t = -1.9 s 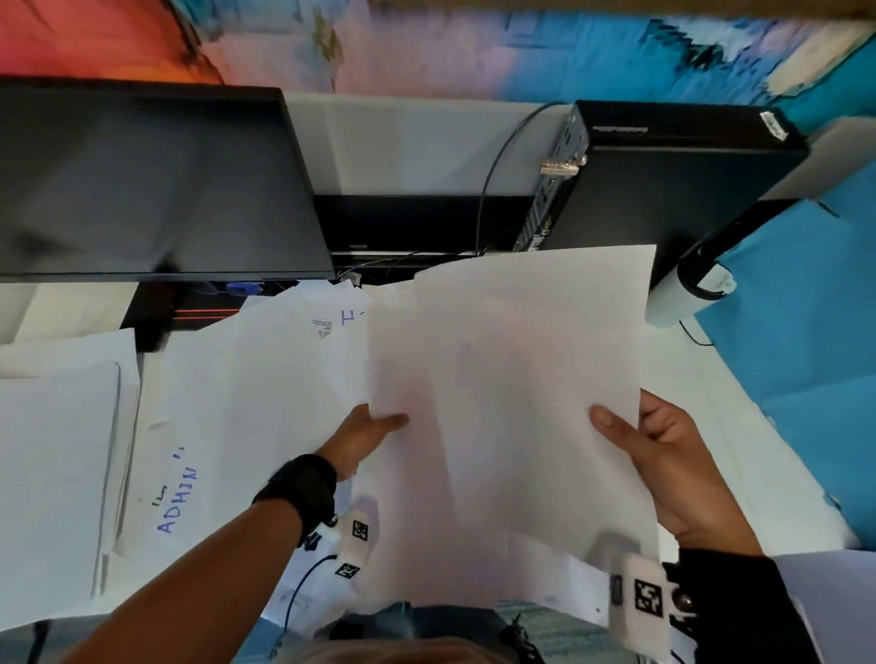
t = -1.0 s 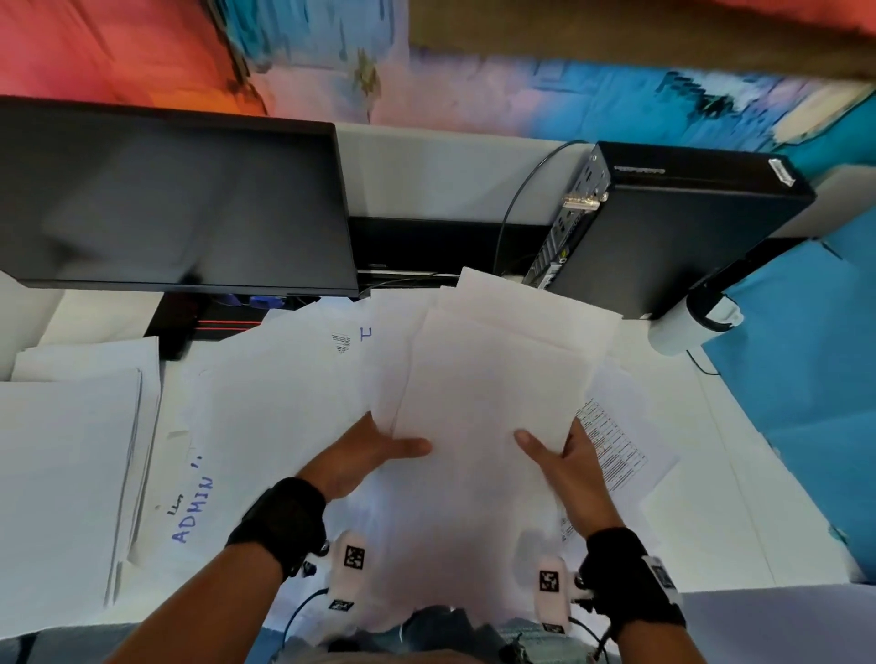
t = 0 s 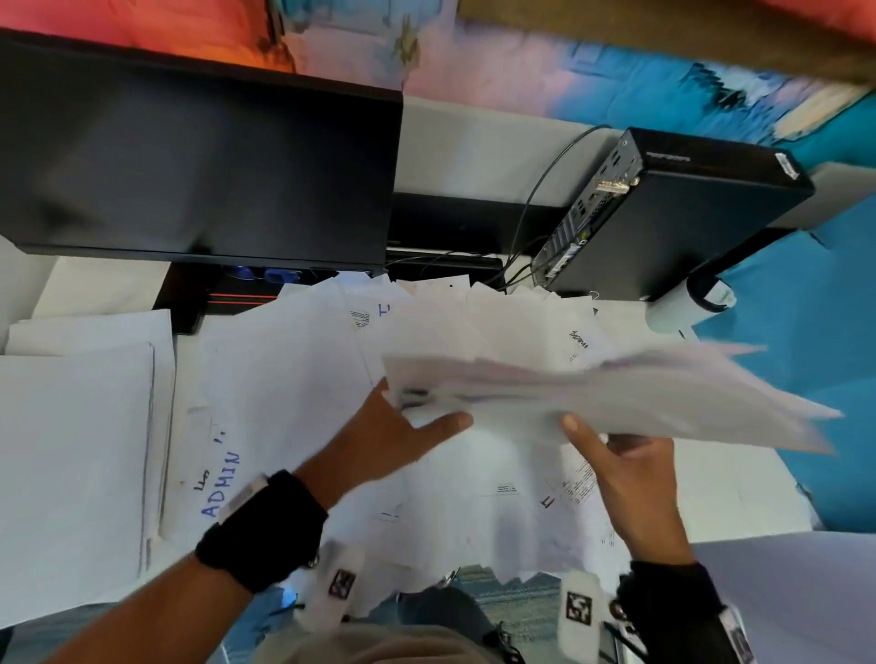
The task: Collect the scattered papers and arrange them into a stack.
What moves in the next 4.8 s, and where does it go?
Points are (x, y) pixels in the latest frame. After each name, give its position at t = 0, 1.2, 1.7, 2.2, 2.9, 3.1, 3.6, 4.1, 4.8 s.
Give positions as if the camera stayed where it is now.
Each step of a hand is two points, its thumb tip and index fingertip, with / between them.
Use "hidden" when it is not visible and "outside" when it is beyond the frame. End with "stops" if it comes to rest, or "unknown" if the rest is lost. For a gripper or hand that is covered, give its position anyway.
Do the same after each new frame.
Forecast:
bunch of blank white sheets: (602, 400) (496, 349) (479, 348) (456, 353) (370, 403) (209, 403) (52, 466) (38, 478) (38, 478)
bunch of blank white sheets: hidden hidden hidden hidden hidden hidden (298, 414) (298, 416) (454, 395)
left hand: (463, 421)/(456, 414) (431, 335)/(428, 310) (435, 347)/(427, 316) (384, 330)/(393, 321) (324, 396)/(324, 370) (139, 419)/(136, 401) (30, 501)/outside (266, 433)/(225, 403) (285, 401)/(230, 378)
right hand: (568, 421)/(576, 394) (523, 382)/(542, 361) (522, 378)/(540, 356) (531, 395)/(520, 386) (403, 410)/(403, 383) (292, 446)/(290, 435) (325, 455)/(371, 403) (333, 443)/(364, 398) (467, 391)/(491, 373)

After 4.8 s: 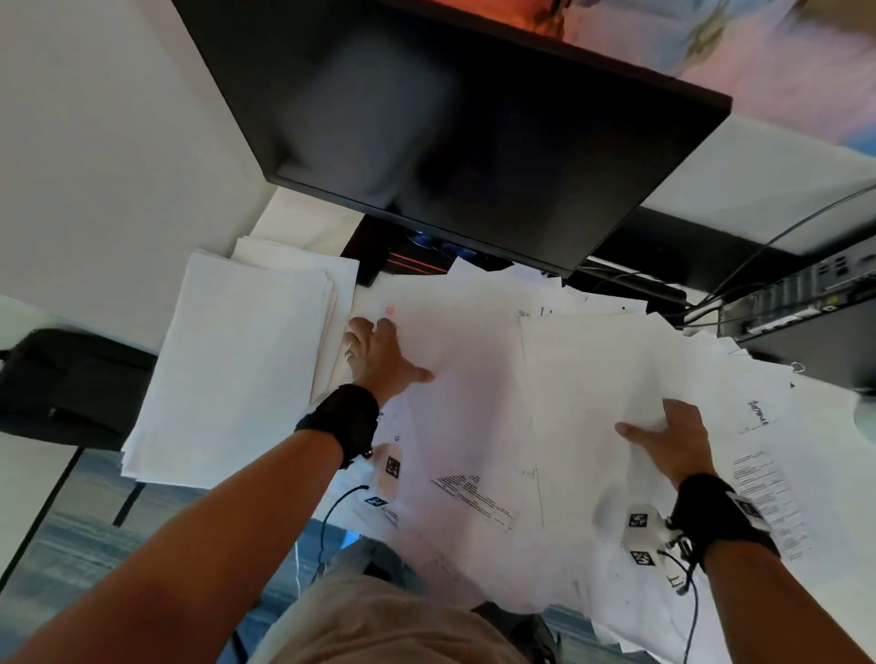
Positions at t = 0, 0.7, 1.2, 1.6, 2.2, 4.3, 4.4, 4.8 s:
bunch of blank white sheets: (591, 424) (489, 451) (450, 447) (495, 463) (593, 450) hidden (470, 368) (505, 385)
left hand: (434, 376)/(391, 339) (465, 397)/(459, 391) (427, 420)/(423, 413) (478, 449)/(474, 441) (484, 438)/(474, 432) unknown
right hand: (614, 427)/(644, 417) (531, 456)/(543, 439) (652, 470)/(728, 481) (668, 467)/(741, 481) (688, 503)/(694, 478) unknown

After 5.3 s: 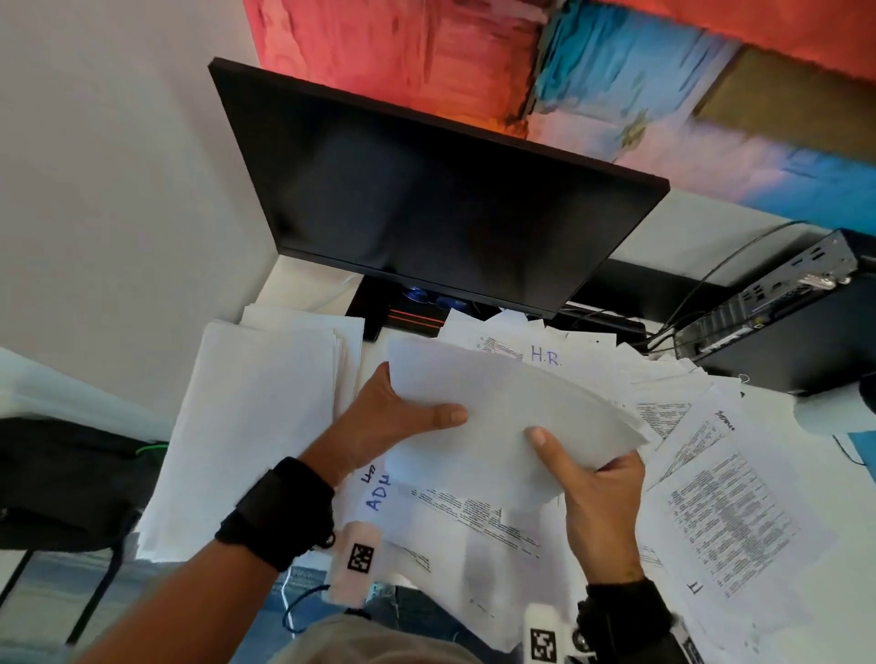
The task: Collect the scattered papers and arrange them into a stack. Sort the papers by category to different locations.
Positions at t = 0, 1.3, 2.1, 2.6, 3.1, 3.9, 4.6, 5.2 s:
bunch of blank white sheets: (504, 418) (262, 421) stops
bunch of printed sheets labelled H.R. and IT: (575, 367) (575, 367) (667, 456) (681, 493) (846, 533) outside (848, 509) (819, 485)
left hand: (455, 414)/(454, 372) (341, 456)/(339, 426) (547, 465)/(540, 456) (528, 476)/(520, 459) (562, 456)/(585, 448) (722, 442)/(726, 419) (679, 512)/(650, 485) (547, 495)/(539, 428)
right hand: (539, 438)/(561, 411) (443, 517)/(442, 499) (567, 564)/(590, 520) (728, 559)/(794, 581) (826, 559)/(812, 547) outside (743, 537)/(746, 532) (753, 503)/(758, 508)

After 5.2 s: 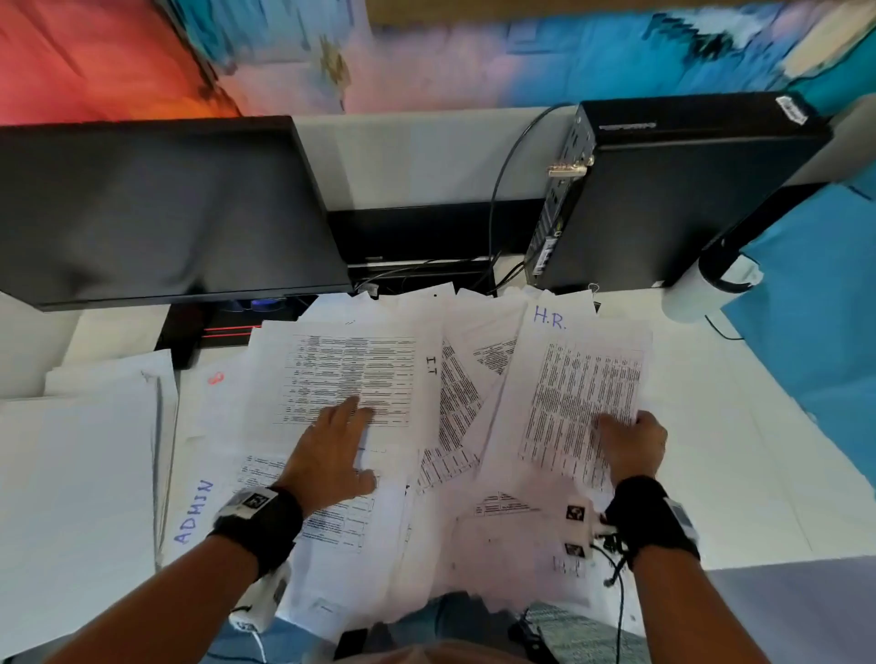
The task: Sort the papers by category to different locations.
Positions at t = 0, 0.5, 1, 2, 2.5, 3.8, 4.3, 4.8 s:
bunch of printed sheets labelled H.R. and IT: (572, 404) (587, 400) (608, 405) (513, 514) (531, 516) (277, 505) (228, 531) (400, 492)
left hand: (377, 478)/(369, 409) (380, 482)/(388, 415) (366, 465)/(380, 406) (379, 467)/(386, 439) (392, 426)/(397, 417) (192, 475)/(187, 412) (182, 461)/(179, 411) (261, 436)/(253, 420)
right hand: (602, 422)/(605, 426) (635, 409)/(639, 404) (654, 414)/(646, 409) (555, 521)/(564, 532) (575, 538)/(582, 532) (344, 462)/(343, 447) (294, 467)/(273, 426) (468, 462)/(467, 452)

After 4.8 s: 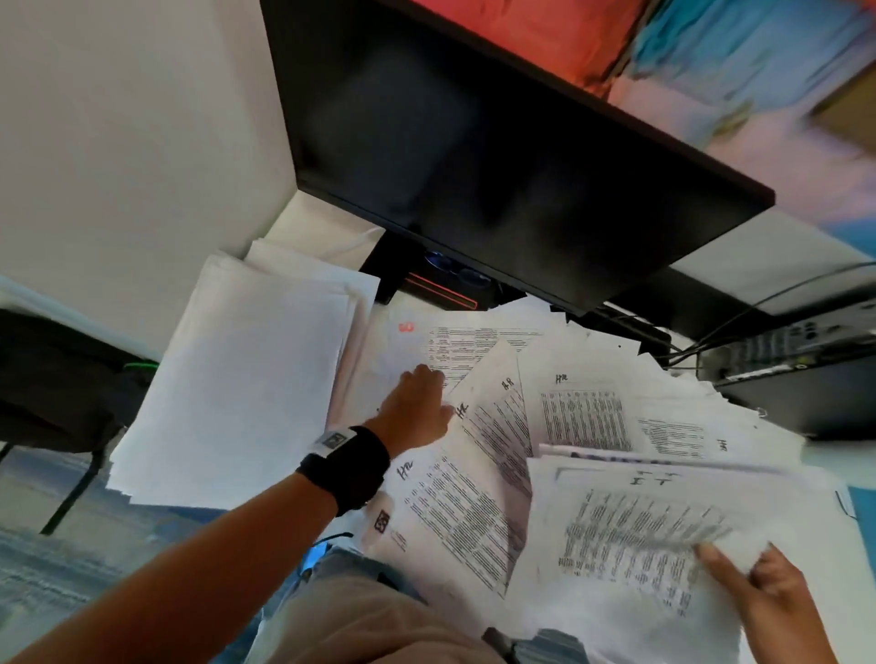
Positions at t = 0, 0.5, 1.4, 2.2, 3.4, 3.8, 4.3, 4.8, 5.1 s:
bunch of printed sheets labelled H.R. and IT: (643, 555) (602, 490) (562, 521) (531, 510) (541, 527) (540, 510) (649, 429) (589, 407) (579, 406)
left hand: (449, 408)/(437, 386) (467, 434)/(479, 390) (494, 396)/(492, 389) (474, 394)/(478, 386) (506, 400)/(509, 414) (526, 469)/(522, 443) (615, 417)/(613, 362) (565, 394)/(581, 338) (550, 380)/(552, 344)
right hand: (698, 552)/(703, 543) (649, 478)/(650, 450) (586, 463)/(581, 442) (562, 478)/(565, 457) (594, 521)/(599, 508) (592, 506)/(619, 496) (685, 484)/(698, 466) (655, 440)/(694, 420) (623, 423)/(648, 398)

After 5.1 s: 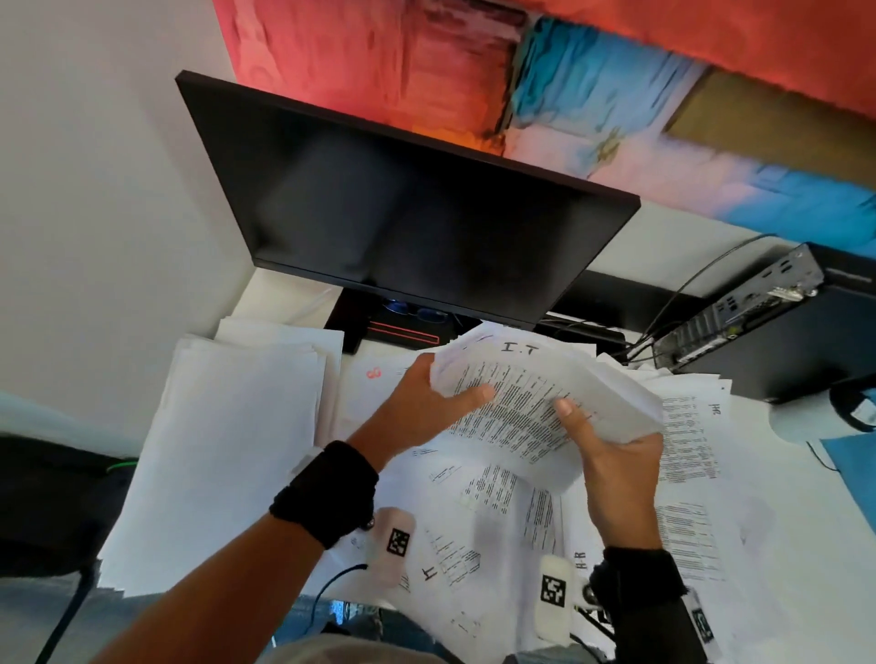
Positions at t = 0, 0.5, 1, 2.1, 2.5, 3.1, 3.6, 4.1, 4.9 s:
bunch of printed sheets labelled H.R. and IT: (534, 408) (521, 415) (343, 445) (210, 520) stops
printed HR sheets with red mark: (381, 383) (381, 383) (381, 383) (381, 383) (381, 383) (713, 408) (737, 468) (798, 543) outside
left hand: (494, 387)/(491, 355) (471, 401)/(473, 372) (247, 438)/(241, 408) (407, 501)/(403, 453) (479, 491)/(463, 426) (540, 437)/(576, 421) (514, 450)/(545, 444) (579, 486)/(617, 488) (589, 501)/(579, 462)
right hand: (564, 411)/(582, 384) (529, 430)/(546, 402) (437, 475)/(434, 457) (462, 555)/(481, 492) (588, 535)/(596, 522) (669, 446)/(706, 483) (690, 508)/(692, 515) (656, 529)/(665, 508) (753, 560)/(755, 558)

